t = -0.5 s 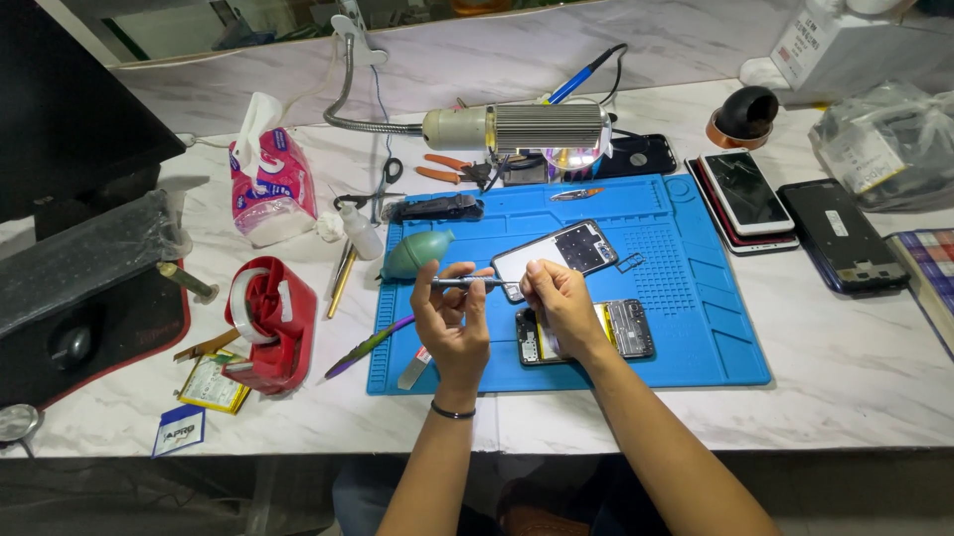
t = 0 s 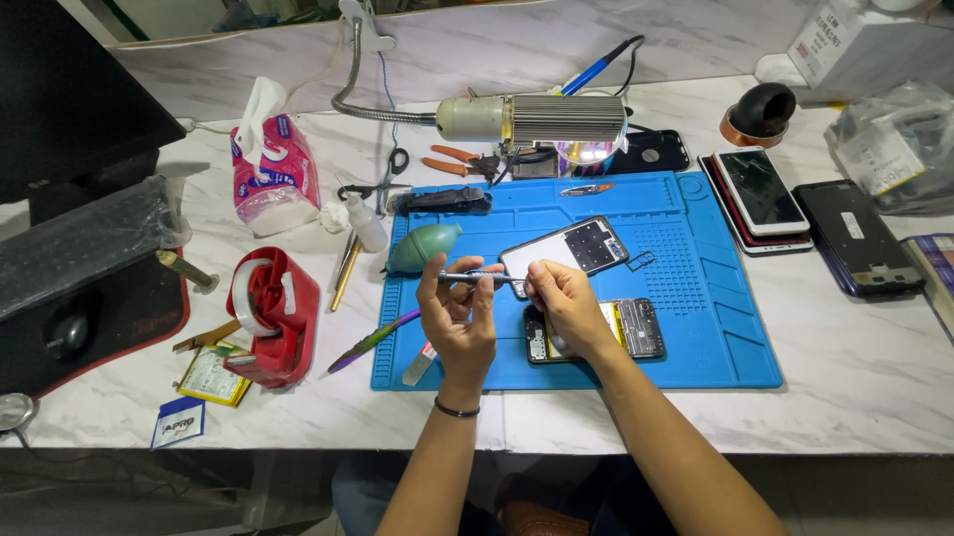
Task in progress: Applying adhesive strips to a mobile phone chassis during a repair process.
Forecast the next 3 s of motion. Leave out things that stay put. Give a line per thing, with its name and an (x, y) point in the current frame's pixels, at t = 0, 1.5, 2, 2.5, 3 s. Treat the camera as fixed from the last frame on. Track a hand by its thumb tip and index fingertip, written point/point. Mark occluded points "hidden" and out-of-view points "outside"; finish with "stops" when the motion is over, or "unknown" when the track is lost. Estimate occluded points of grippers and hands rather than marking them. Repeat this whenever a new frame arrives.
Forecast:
slim dark precision screwdriver: (477, 277) (517, 287) (513, 281) (525, 283) (526, 289)
left hand: (482, 281)/(437, 255) (526, 288)/(514, 254) (526, 290)/(518, 254) (530, 293)/(531, 257) (549, 296)/(530, 257)
right hand: (532, 257)/(532, 298) (604, 240)/(566, 238) (603, 240)/(566, 238) (593, 241)/(557, 242) (588, 243)/(557, 246)

